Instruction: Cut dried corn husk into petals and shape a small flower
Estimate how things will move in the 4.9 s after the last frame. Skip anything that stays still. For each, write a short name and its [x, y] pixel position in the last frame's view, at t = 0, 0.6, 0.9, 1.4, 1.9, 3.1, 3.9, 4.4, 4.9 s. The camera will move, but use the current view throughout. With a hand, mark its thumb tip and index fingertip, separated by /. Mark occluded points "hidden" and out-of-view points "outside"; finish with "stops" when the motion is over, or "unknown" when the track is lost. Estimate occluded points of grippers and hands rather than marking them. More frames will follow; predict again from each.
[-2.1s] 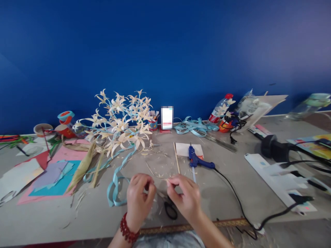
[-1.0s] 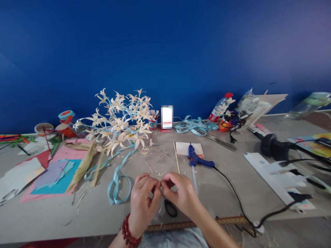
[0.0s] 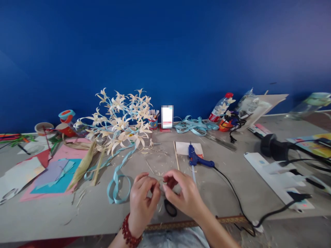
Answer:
small corn husk piece: [161, 183] [160, 181] [161, 180] [161, 179] [159, 181] [155, 179] [161, 180] [160, 188] [159, 196]
left hand: [155, 185]/[159, 189] [152, 182]/[156, 187] [154, 184]/[159, 184] [155, 181]/[158, 182] [156, 182]/[159, 189] [151, 179]/[154, 181] [154, 182]/[158, 183] [149, 181]/[157, 185] [157, 195]/[157, 193]
right hand: [168, 183]/[165, 180] [169, 181]/[167, 185] [170, 180]/[168, 184] [169, 180]/[168, 185] [171, 177]/[169, 178] [172, 178]/[169, 182] [167, 182]/[164, 178] [168, 190]/[162, 192] [167, 193]/[162, 194]

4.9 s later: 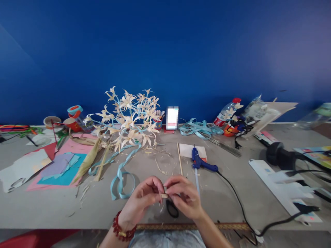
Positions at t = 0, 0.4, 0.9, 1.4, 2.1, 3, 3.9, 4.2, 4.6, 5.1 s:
small corn husk piece: [163, 196] [162, 196] [163, 186] [162, 184] [163, 184] [164, 186] [165, 184] [165, 182] [162, 184] [163, 181]
left hand: [162, 195]/[161, 192] [162, 195]/[164, 189] [161, 184]/[162, 178] [158, 178]/[161, 174] [160, 182]/[161, 178] [158, 184]/[160, 189] [160, 183]/[165, 184] [162, 185]/[168, 188] [160, 184]/[165, 189] [160, 183]/[165, 188]
right hand: [172, 193]/[167, 194] [168, 195]/[167, 187] [167, 190]/[169, 184] [166, 188]/[167, 182] [167, 189]/[168, 185] [169, 188]/[166, 188] [171, 183]/[172, 177] [170, 185]/[168, 183] [176, 177]/[174, 180] [167, 181]/[166, 183]

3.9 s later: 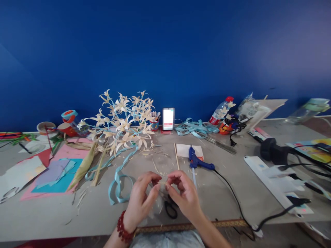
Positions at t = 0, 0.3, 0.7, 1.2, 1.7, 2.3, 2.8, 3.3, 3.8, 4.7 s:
small corn husk piece: [162, 186] [162, 184] [159, 186] [160, 182] [161, 182] [158, 180] [164, 180] [162, 180] [162, 181] [154, 179]
left hand: [157, 185]/[162, 186] [159, 186]/[165, 190] [157, 186]/[162, 191] [157, 185]/[162, 190] [157, 183]/[160, 186] [154, 179]/[157, 182] [159, 181]/[162, 184] [157, 183]/[160, 190] [156, 183]/[160, 189] [152, 178]/[155, 184]
right hand: [168, 185]/[168, 179] [167, 186]/[165, 184] [173, 178]/[171, 181] [164, 182]/[163, 185] [164, 180]/[163, 183] [171, 178]/[169, 181] [170, 180]/[168, 183] [171, 178]/[168, 180] [168, 179]/[167, 181] [173, 178]/[171, 181]

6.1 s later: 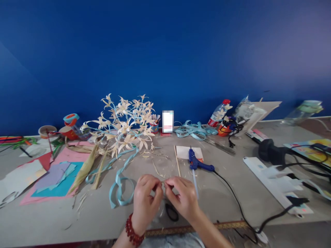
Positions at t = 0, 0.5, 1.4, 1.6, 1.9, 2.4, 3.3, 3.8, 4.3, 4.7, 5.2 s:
small corn husk piece: [163, 183] [164, 183] [159, 185] [162, 184] [162, 184] [164, 182] [158, 184] [145, 153] stops
black-handled scissors: [168, 206] [168, 206] [168, 206] [168, 206] [168, 206] [168, 206] [168, 206] [168, 206] [168, 206] [168, 206] [168, 199]
left hand: [158, 184]/[161, 191] [160, 184]/[164, 189] [156, 185]/[159, 191] [158, 186]/[161, 193] [159, 185]/[164, 190] [160, 184]/[164, 188] [154, 184]/[157, 190] [143, 155]/[144, 158] [138, 158]/[140, 160] [142, 191]/[151, 189] [156, 196]/[164, 193]
right hand: [168, 184]/[166, 188] [168, 184]/[166, 184] [174, 181]/[172, 180] [169, 185]/[167, 183] [168, 185]/[166, 187] [170, 184]/[168, 183] [177, 178]/[175, 179] [171, 195]/[169, 198] [174, 197]/[172, 198] [171, 203]/[165, 198] [172, 210]/[165, 201]

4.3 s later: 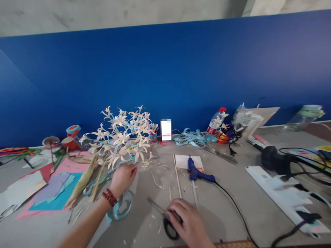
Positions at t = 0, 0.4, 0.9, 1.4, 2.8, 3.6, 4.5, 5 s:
black-handled scissors: [165, 216] [165, 216] [162, 213] [168, 199] [173, 198] stops
long narrow corn husk strip: hidden hidden hidden hidden hidden hidden [92, 164] [82, 193]
flat wide corn husk strip: [97, 184] [97, 184] [97, 184] [97, 184] [98, 170] [97, 175] [97, 184] [97, 184]
left hand: [136, 169]/[138, 170] [139, 205]/[148, 201] [153, 209]/[162, 207] [152, 221]/[161, 221] [104, 178]/[105, 179] [104, 187]/[105, 186] [93, 170]/[96, 166] [84, 207]/[84, 205]
right hand: [172, 211]/[170, 212] [169, 217]/[163, 212] [171, 226]/[163, 215] [174, 208]/[168, 199] [165, 212]/[160, 213] [166, 213]/[161, 214] [165, 212]/[161, 213] [166, 215]/[160, 215]

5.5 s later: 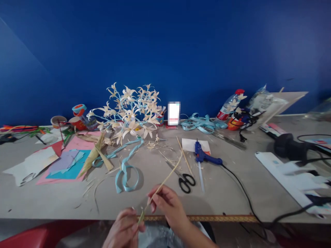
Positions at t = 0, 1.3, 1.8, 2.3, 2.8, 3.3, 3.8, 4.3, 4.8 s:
long narrow corn husk strip: [161, 185] [175, 174] [177, 170] [184, 172] [183, 178] [164, 170] [149, 179] [142, 187] [95, 203]
right hand: [153, 195]/[149, 196] [172, 187]/[172, 194] [173, 188]/[172, 193] [175, 188]/[173, 190] [174, 188]/[171, 189] [173, 195]/[171, 196] [171, 195]/[170, 198] [172, 194]/[171, 199] [201, 177]/[199, 177]

